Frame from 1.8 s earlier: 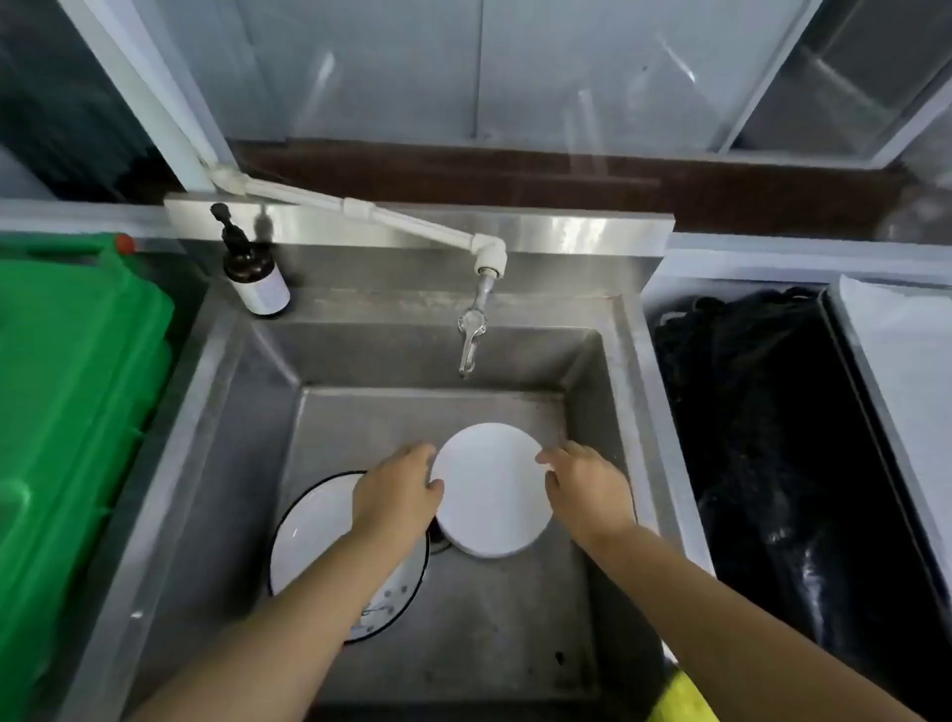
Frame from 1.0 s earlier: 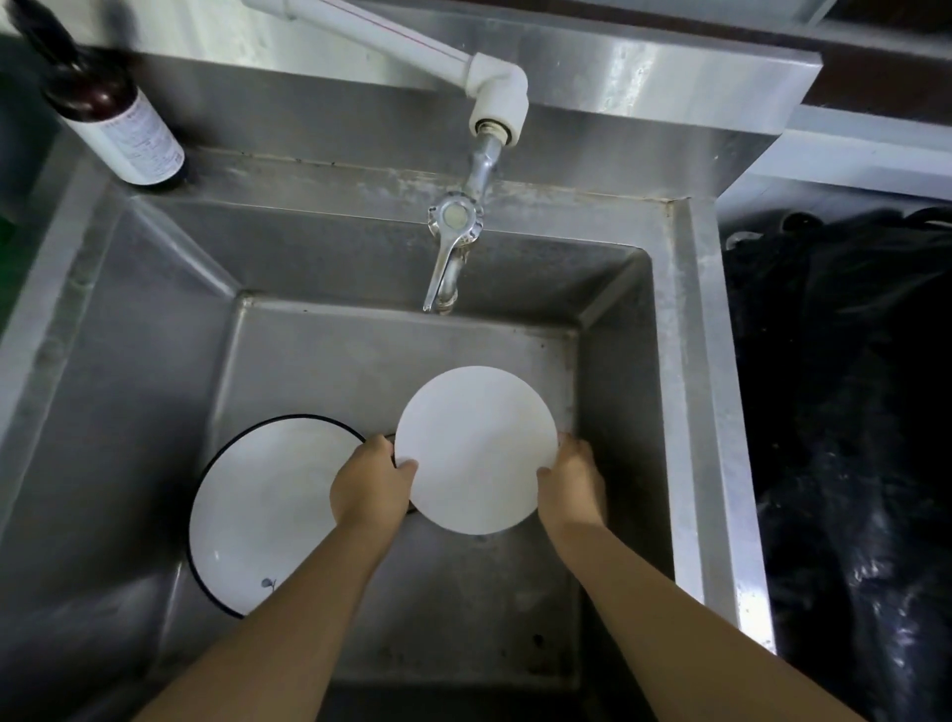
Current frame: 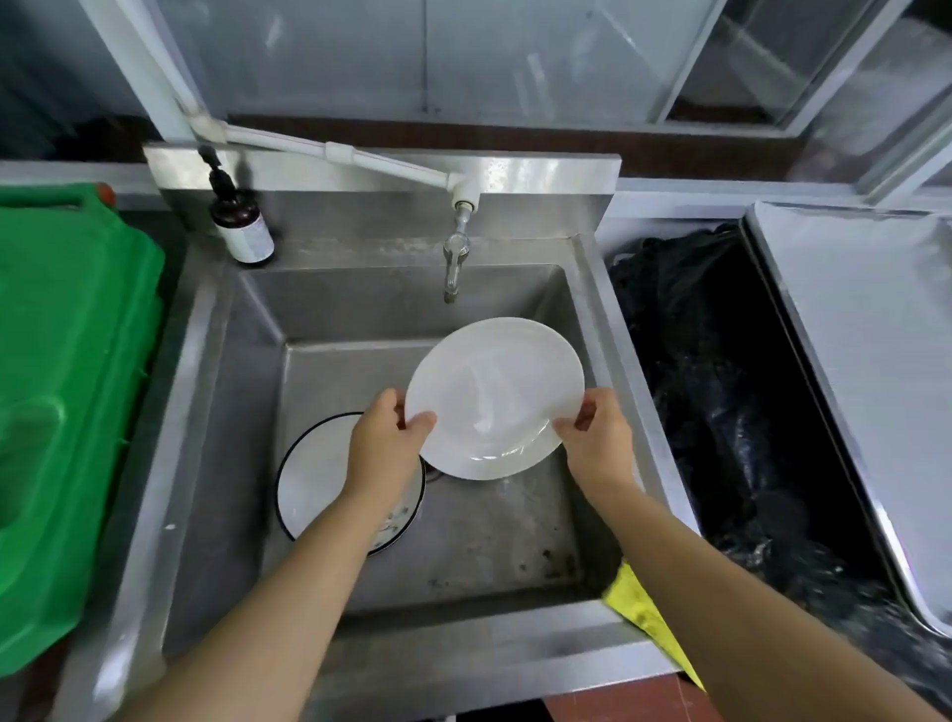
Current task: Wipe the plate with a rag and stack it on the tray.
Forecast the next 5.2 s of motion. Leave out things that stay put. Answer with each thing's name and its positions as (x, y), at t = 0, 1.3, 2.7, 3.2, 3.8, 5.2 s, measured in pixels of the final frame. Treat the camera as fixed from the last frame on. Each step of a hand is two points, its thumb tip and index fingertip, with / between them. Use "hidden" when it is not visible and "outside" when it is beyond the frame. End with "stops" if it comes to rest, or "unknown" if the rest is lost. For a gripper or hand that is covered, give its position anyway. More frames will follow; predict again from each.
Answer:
white plate: (495, 397) (602, 439) (243, 175) (175, 70) (386, 123) outside
yellow rag with black trim: (646, 615) (643, 605) (424, 240) (396, 239) (475, 37) outside
left hand: (427, 412)/(417, 414) (539, 450)/(543, 476) outside/(46, 125) outside outside unknown
right hand: (557, 419)/(570, 406) (694, 574)/(689, 564) (409, 341)/(338, 219) (204, 274)/(28, 134) (191, 8)/outside outside

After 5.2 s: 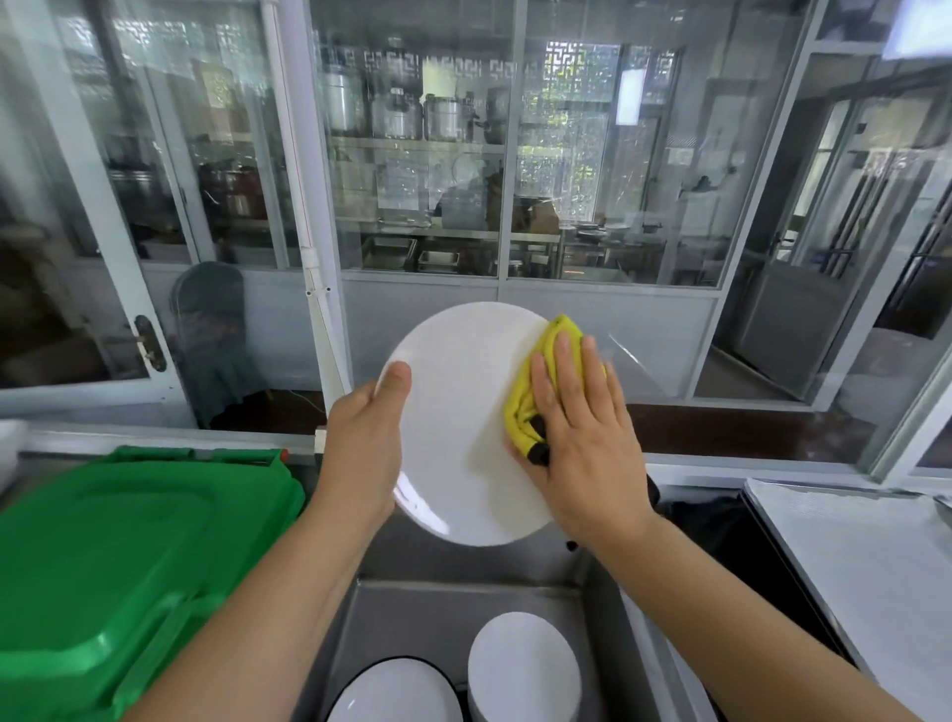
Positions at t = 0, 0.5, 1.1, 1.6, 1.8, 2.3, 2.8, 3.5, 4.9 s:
white plate: (476, 423) (484, 397) (470, 400) (483, 389) (488, 411) (467, 422) (468, 403) (489, 471) (470, 422)
yellow rag with black trim: (541, 395) (564, 389) (566, 486) (561, 482) (588, 466) (558, 478) (566, 477) (615, 491) (551, 475)
left hand: (398, 359)/(429, 383) (394, 350)/(418, 374) (361, 353)/(389, 372) (380, 350)/(406, 371) (394, 339)/(414, 376) (377, 342)/(400, 373) (368, 355)/(390, 376) (479, 471)/(470, 462) (396, 361)/(411, 383)
right hand: (513, 426)/(542, 356) (490, 402)/(515, 314) (509, 509)/(461, 485) (504, 494)/(465, 473) (540, 493)/(501, 480) (553, 476)/(518, 452) (526, 474)/(499, 452) (558, 451)/(547, 419) (543, 488)/(521, 444)

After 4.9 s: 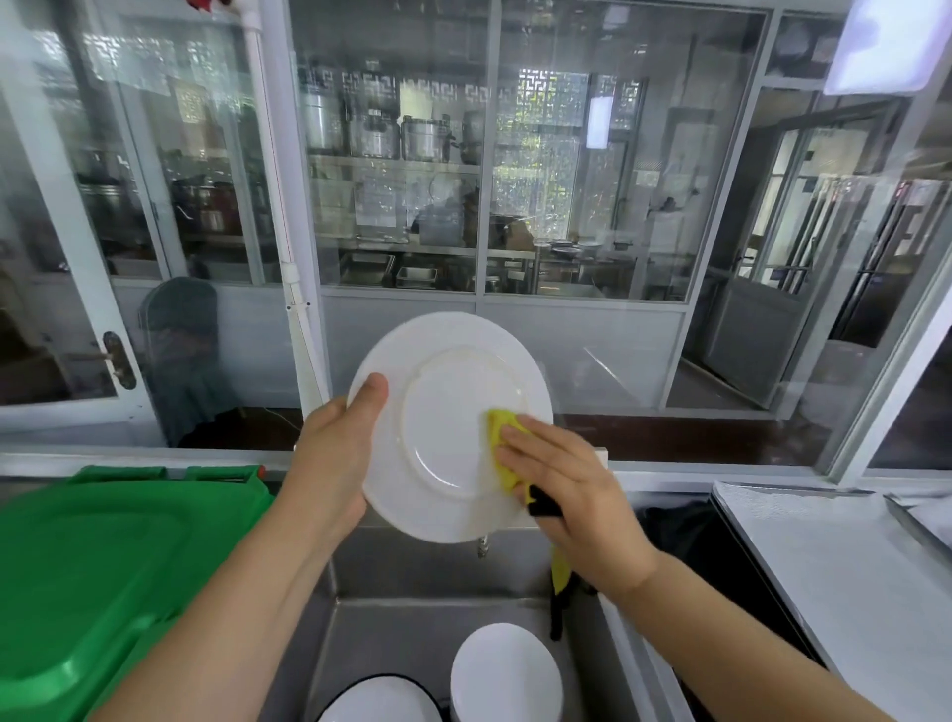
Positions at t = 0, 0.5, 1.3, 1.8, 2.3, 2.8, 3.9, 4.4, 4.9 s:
white plate: (451, 427) (472, 426) (471, 434) (478, 455) (488, 464) (473, 464) (457, 384) (479, 397) (438, 383)
yellow rag with black trim: (528, 476) (534, 469) (545, 425) (574, 438) (523, 413) (574, 466) (529, 444) (521, 481) (532, 483)
left hand: (379, 370)/(394, 392) (398, 371)/(416, 390) (416, 384)/(436, 388) (459, 415)/(461, 399) (471, 410)/(476, 409) (453, 445)/(451, 418) (387, 359)/(399, 366) (412, 386)/(450, 404) (358, 375)/(378, 374)
right hand: (521, 490)/(500, 447) (481, 494)/(461, 457) (519, 379)/(527, 334) (519, 432)/(543, 351) (485, 430)/(488, 333) (520, 439)/(550, 375) (503, 460)/(522, 386) (454, 491)/(430, 438) (531, 482)/(516, 437)

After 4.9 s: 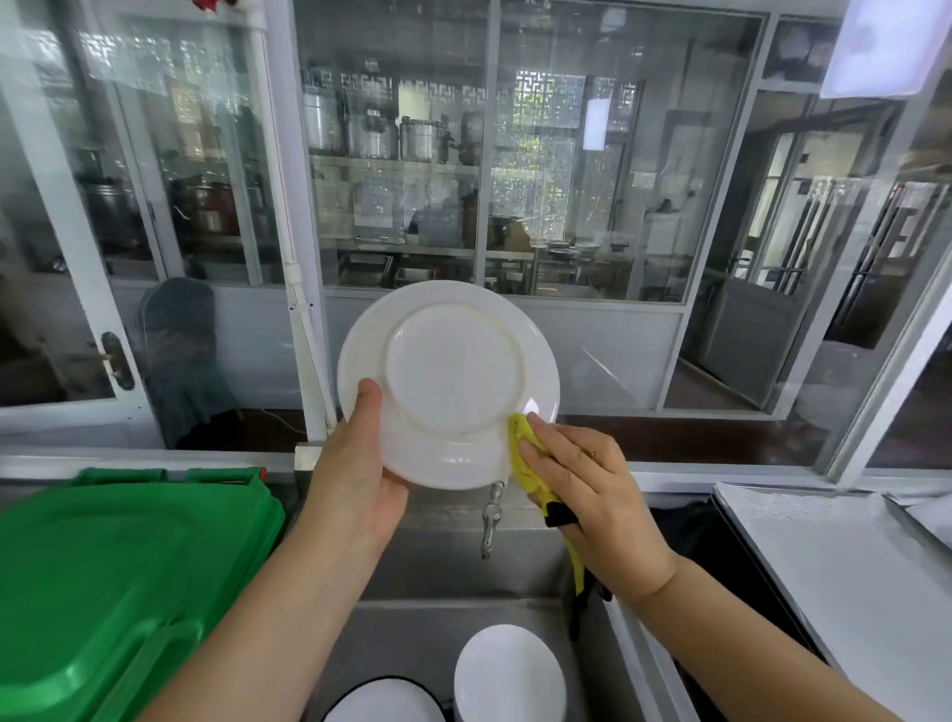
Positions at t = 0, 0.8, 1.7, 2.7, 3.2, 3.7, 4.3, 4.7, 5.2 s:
white plate: (448, 384) (455, 438) (455, 494) (844, 526) (854, 535) (827, 555) stops
yellow rag with black trim: (543, 484) (512, 430) (487, 456) outside outside outside outside (896, 596) (618, 647)
left hand: (368, 376)/(388, 376) (392, 409)/(410, 409) (412, 451)/(422, 445) (864, 498)/(880, 506) (908, 546)/(885, 549) (856, 624)/(860, 584) (907, 597)/(882, 565) (725, 589)/(710, 581) (477, 700)/(473, 704)
right hand: (541, 483)/(527, 438) (491, 427)/(500, 374) (457, 449)/(447, 389) outside outside outside outside (860, 555)/(857, 521) (593, 628)/(596, 586)

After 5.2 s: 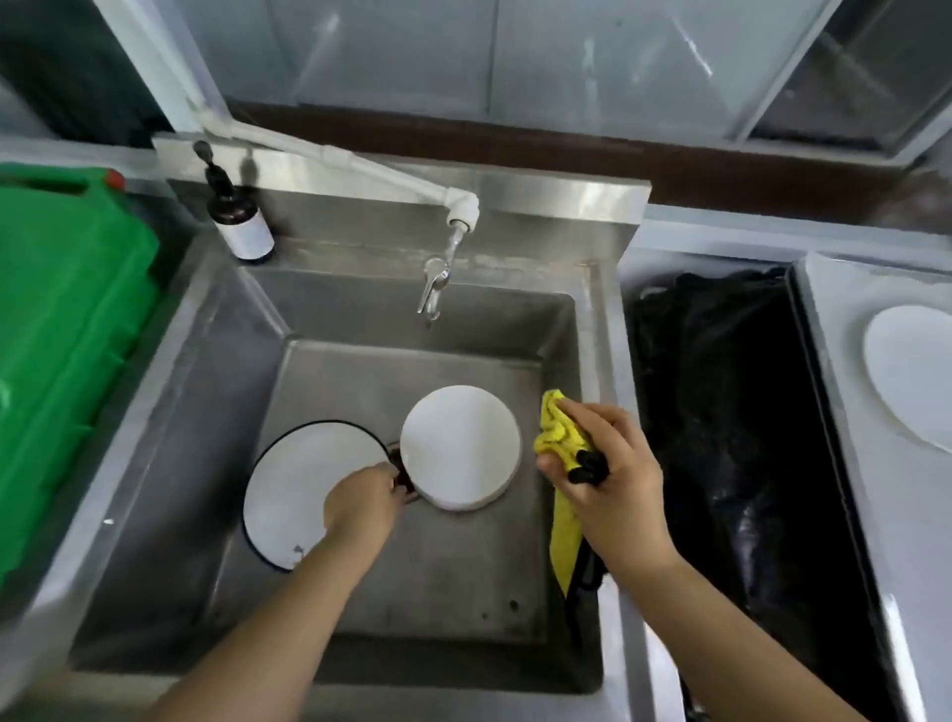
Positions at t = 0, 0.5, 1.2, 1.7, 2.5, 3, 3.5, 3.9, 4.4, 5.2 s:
white plate: (460, 444) (457, 443) (460, 440) (413, 424) (369, 253) (404, 196) outside (234, 113) hidden hidden
yellow rag with black trim: (568, 488) (502, 506) (513, 509) (492, 518) (621, 423) (631, 166) hidden hidden (471, 96) hidden
left hand: (397, 480)/(397, 479) (407, 455)/(395, 465) (423, 441)/(422, 438) (368, 400)/(372, 415) (178, 198)/(229, 266) outside/(157, 116) unknown
right hand: (540, 459)/(561, 404) (482, 497)/(503, 451) (496, 492)/(516, 453) (503, 478)/(513, 438) (594, 383)/(649, 304) (591, 120)/outside unknown

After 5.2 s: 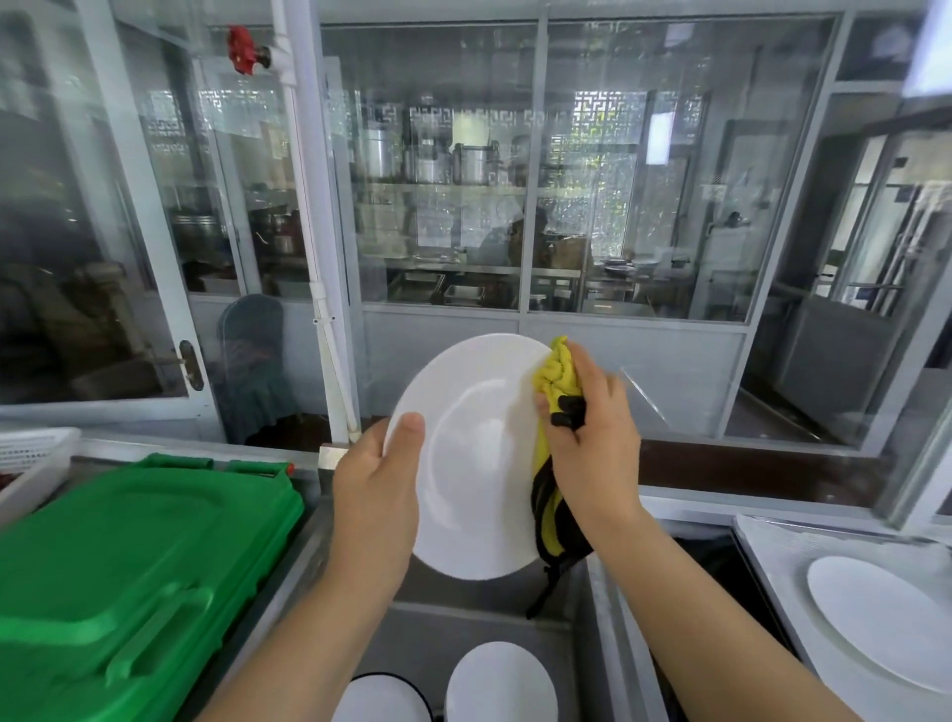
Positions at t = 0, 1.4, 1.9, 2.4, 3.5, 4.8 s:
white plate: (479, 456) (482, 444) (467, 401) (475, 398) (483, 410) (480, 503)
yellow rag with black trim: (558, 454) (562, 406) (531, 511) (540, 502) (590, 493) (598, 520)
left hand: (407, 414)/(434, 420) (400, 373)/(437, 404) (363, 341)/(403, 361) (368, 360)/(404, 374) (420, 395)/(426, 383) (480, 514)/(457, 526)
right hand: (547, 400)/(567, 336) (488, 411)/(518, 339) (482, 522)/(439, 476) (480, 491)/(448, 459) (534, 467)/(513, 444) (538, 487)/(528, 453)

